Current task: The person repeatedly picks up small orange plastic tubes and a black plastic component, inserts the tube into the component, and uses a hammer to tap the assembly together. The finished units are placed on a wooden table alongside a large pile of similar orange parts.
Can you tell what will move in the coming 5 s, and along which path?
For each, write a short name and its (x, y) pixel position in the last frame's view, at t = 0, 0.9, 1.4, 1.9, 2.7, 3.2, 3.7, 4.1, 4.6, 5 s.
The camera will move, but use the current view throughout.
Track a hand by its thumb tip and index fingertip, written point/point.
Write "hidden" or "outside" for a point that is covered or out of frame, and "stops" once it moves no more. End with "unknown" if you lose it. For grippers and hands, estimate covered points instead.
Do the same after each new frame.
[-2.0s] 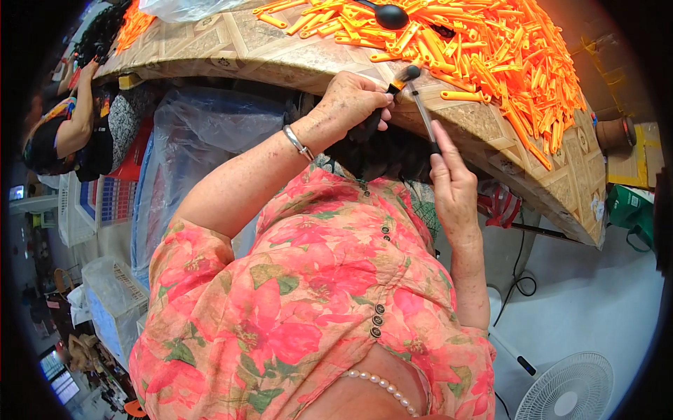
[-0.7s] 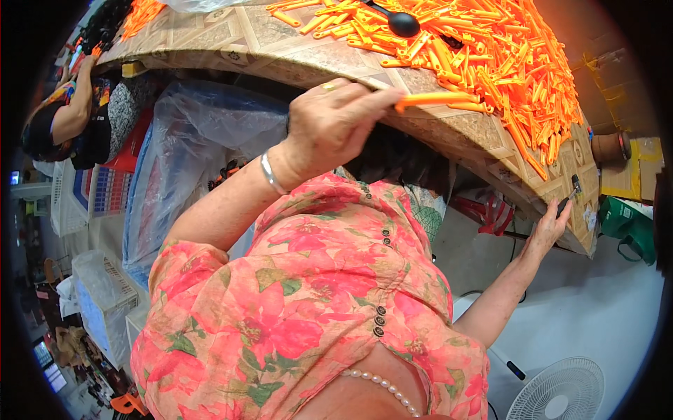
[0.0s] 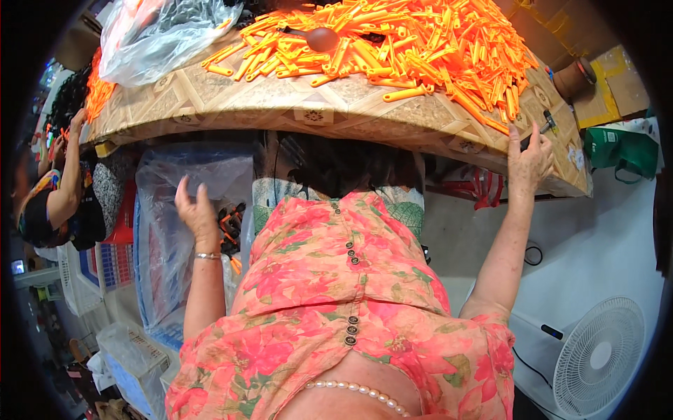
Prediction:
black plastic spoon head: (319, 39) (321, 37) (285, 16) (345, 99) (345, 164) (354, 161) (355, 174) (376, 151) (377, 165) (374, 169)
orange plastic handle piece: (405, 93) (405, 93) (405, 93) (405, 93) (405, 93) (417, 110) (395, 151) (389, 163) (411, 161) (412, 166)
left hand: (201, 187)/(187, 178) (303, 43)/(313, 26) (304, 23)/(301, 17) (362, 112)/(368, 100) (361, 125)/(374, 133) (368, 135)/(376, 133) (382, 150)/(385, 159) (381, 159)/(377, 150) (378, 172)/(380, 160) (377, 179)/(378, 164)
right hand: (510, 128)/(533, 122) (437, 131)/(439, 114) (426, 129)/(429, 110) (400, 133)/(397, 117) (401, 122)/(404, 94) (417, 125)/(419, 111) (414, 154)/(410, 144) (399, 166)/(389, 168) (419, 164)/(413, 155) (414, 167)/(412, 157)

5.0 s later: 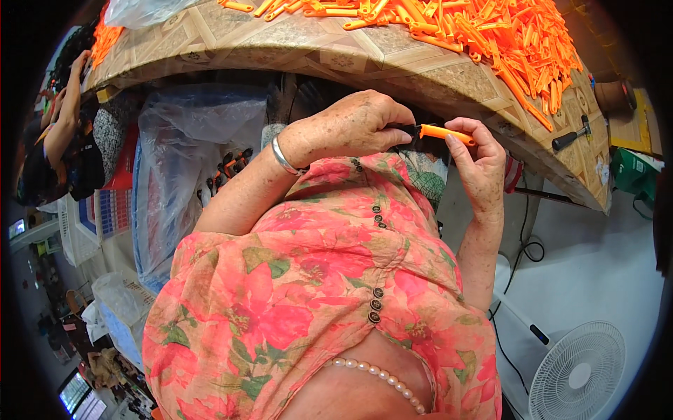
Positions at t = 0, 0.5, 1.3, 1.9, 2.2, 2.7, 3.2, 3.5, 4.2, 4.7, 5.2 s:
small hammer with black grip: (572, 135) (572, 135) (572, 135) (572, 135) (572, 135) (572, 135) (572, 135) (580, 132) (479, 100) (438, 88) (457, 86)
black plastic spoon head: (404, 129) (398, 132) (406, 145) hidden hidden hidden hidden (385, 98) (373, 113) stops
orange plastic handle piece: (447, 134) (437, 140) (430, 150) (408, 152) (409, 152) (412, 148) (433, 85) (414, 55) (410, 57) (405, 56) (404, 51)
left hand: (405, 140)/(408, 125) (409, 152)/(401, 134) (408, 151)/(393, 138) (403, 155)/(395, 150) (401, 154)/(396, 150) (407, 150)/(402, 142) (419, 94)/(409, 106) (400, 68)/(401, 93) (400, 69)/(401, 91) (397, 64)/(398, 85) (394, 63)/(399, 83)
right hand: (448, 136)/(447, 125) (436, 141)/(437, 131) (424, 149)/(423, 146) (416, 154)/(423, 157) (416, 156)/(423, 156) (421, 150)/(427, 152) (450, 85)/(457, 67) (559, 124)/(574, 127) (484, 154)/(496, 117) (456, 142)/(455, 98) (457, 145)/(461, 101)

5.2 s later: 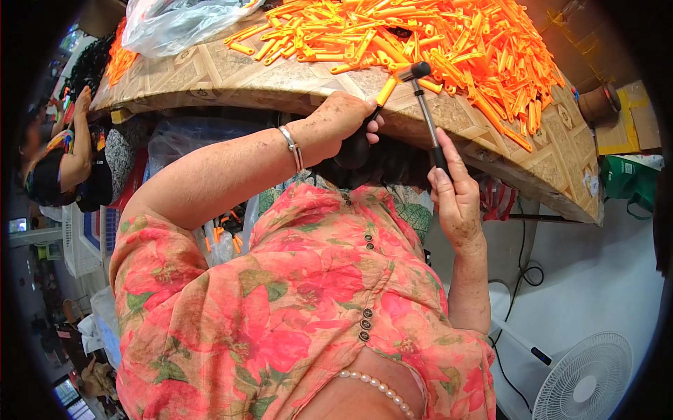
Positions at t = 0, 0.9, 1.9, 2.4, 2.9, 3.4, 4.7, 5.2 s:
small hammer with black grip: (429, 120) (409, 128) (493, 119) (559, 148) (550, 152) stops
black plastic spoon head: (355, 147) (355, 149) (354, 148) (363, 162) (361, 187) (364, 188) stops
orange plastic handle piece: (387, 90) (385, 95) (390, 92) (399, 96) (423, 116) (423, 124) (412, 125) (405, 121)
left hand: (377, 103)/(381, 121) (378, 108)/(381, 122) (379, 109)/(381, 124) (392, 133)/(389, 124) (394, 127)/(419, 157) (391, 147)/(414, 137) (390, 150)/(407, 144) (388, 146)/(405, 139)
right hand: (435, 175)/(436, 133) (425, 176)/(422, 135) (481, 164)/(495, 134) (548, 166)/(563, 154) (455, 123)/(437, 113) (434, 118)/(426, 123) (504, 100)/(511, 92) (459, 116)/(456, 102)

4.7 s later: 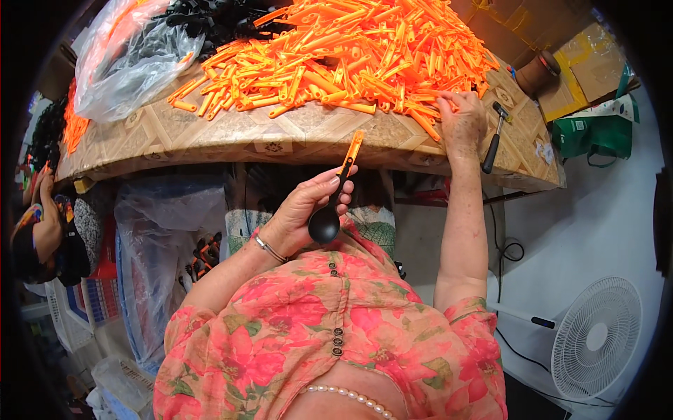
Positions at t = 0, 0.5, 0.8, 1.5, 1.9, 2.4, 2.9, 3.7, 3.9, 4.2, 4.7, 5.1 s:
black plastic spoon head: (326, 220) (326, 219) (325, 219) (327, 217) (328, 224) (322, 225) (318, 233) (311, 239) (308, 242) (312, 237) (310, 230) (318, 231)
orange plastic handle piece: (353, 150) (346, 148) (343, 148) (347, 148) (355, 151) (351, 157) (374, 177) (365, 189) (363, 192) (360, 196) (356, 169) (362, 169)
orange plastic handle piece: hidden hidden hidden (454, 89) (371, 171) (362, 177) (379, 192) (371, 204) (370, 207) (383, 181) (453, 100) hidden
left hand: (338, 180)/(353, 169) (335, 176)/(350, 165) (332, 176)/(348, 165) (334, 175)/(348, 165) (344, 179)/(352, 168) (344, 183)/(352, 174) (348, 191)/(363, 192) (351, 207)/(364, 212) (352, 209)/(365, 216) (350, 200)/(362, 207) (337, 189)/(351, 193) (343, 190)/(356, 192)
right hand: (440, 101)/(445, 91) (397, 129)/(392, 117) (425, 115)/(419, 104) (447, 95)/(447, 95) (366, 174)/(365, 172) (364, 189)/(370, 161) (386, 197)/(386, 181) (381, 205)/(378, 191) (380, 208)/(377, 194) (389, 184)/(390, 171) (459, 93)/(462, 81) (449, 105)/(460, 109)

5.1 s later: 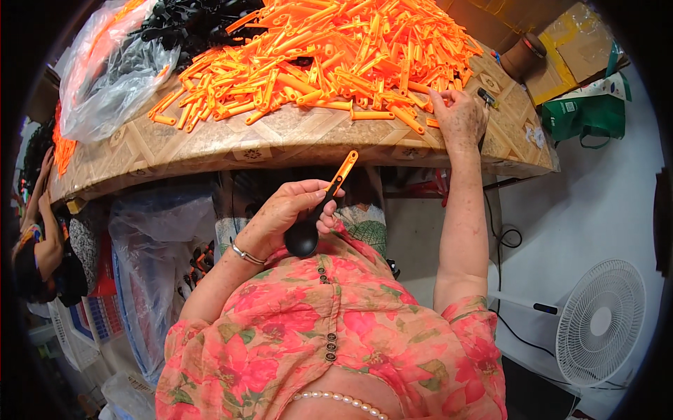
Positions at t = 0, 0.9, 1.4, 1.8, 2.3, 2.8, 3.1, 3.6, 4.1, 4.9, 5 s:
black plastic spoon head: (304, 235) (303, 238) (298, 243) (293, 244) (292, 245) (288, 250) (284, 249) (280, 232) (276, 213) (309, 196) (302, 196)
orange plastic handle piece: (344, 169) (342, 167) (348, 182) (348, 190) hidden hidden hidden hidden (318, 166) (311, 128) (308, 129)
orange plastic handle piece: hidden (347, 180) (344, 198) (349, 200) (344, 204) (344, 206) (349, 210) (347, 212) (317, 163) (310, 128) (307, 129)
left hand: (326, 191)/(341, 193) (331, 192)/(341, 194) (330, 202)/(342, 209) (329, 203)/(341, 213) (330, 209)/(341, 219) (334, 220)/(335, 230) (332, 226)/(333, 222) (328, 219)/(321, 215) (298, 192)/(318, 170) (309, 164)/(320, 158) (306, 163)/(315, 157)
right hand: (433, 95)/(444, 98) (348, 181)/(347, 175) (349, 203)/(347, 186) (358, 205)/(355, 187) (350, 209)/(348, 194) (345, 214)/(342, 194) (347, 217)/(347, 203) (341, 217)/(345, 210) (335, 162)/(323, 151) (321, 143)/(312, 124) (322, 146)/(311, 124)

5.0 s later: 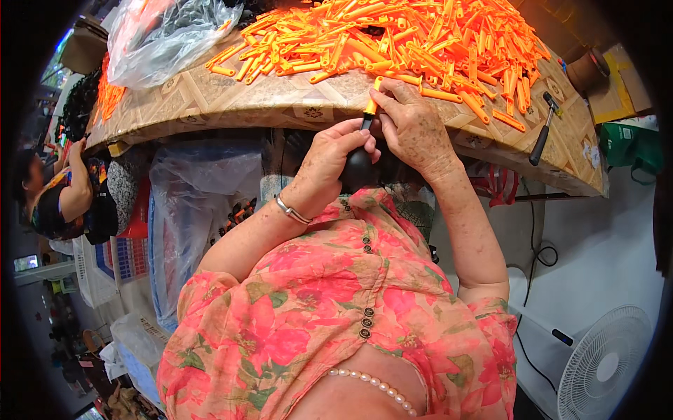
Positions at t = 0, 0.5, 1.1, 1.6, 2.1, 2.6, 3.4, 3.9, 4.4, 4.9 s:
small hammer with black grip: (545, 128) (545, 128) (546, 111) (407, 114) (403, 104) (403, 100) (569, 130) (546, 114) stops
black plastic spoon head: (359, 163) (353, 158) (361, 152) (360, 150) (361, 149) (361, 149) (300, 180) (323, 187) (314, 209) (209, 236)
orange plastic handle piece: (374, 97) (369, 92) (371, 88) (371, 89) (371, 86) (371, 86) (333, 103) (379, 118) (367, 183) (227, 202)
orange plastic handle piece: (373, 97) (369, 92) (371, 88) (371, 89) (371, 86) (371, 86) (332, 102) (378, 117) (367, 182) (227, 202)
left hand: (368, 130)/(377, 126) (366, 127)/(374, 119) (369, 123)/(376, 119) (371, 121)/(377, 118) (369, 119)/(377, 118) (368, 117)/(376, 117) (308, 133)/(336, 126) (343, 148)/(372, 145) (347, 184)/(370, 184) (218, 217)/(221, 211)
right hand: (385, 116)/(378, 92) (467, 104)/(471, 74) (536, 147)/(541, 126) (435, 155)/(426, 123) (431, 147)/(420, 115) (429, 135)/(420, 103) (553, 152)/(569, 141) (469, 137)/(482, 110) (373, 189)/(367, 173) (434, 120)/(445, 91)

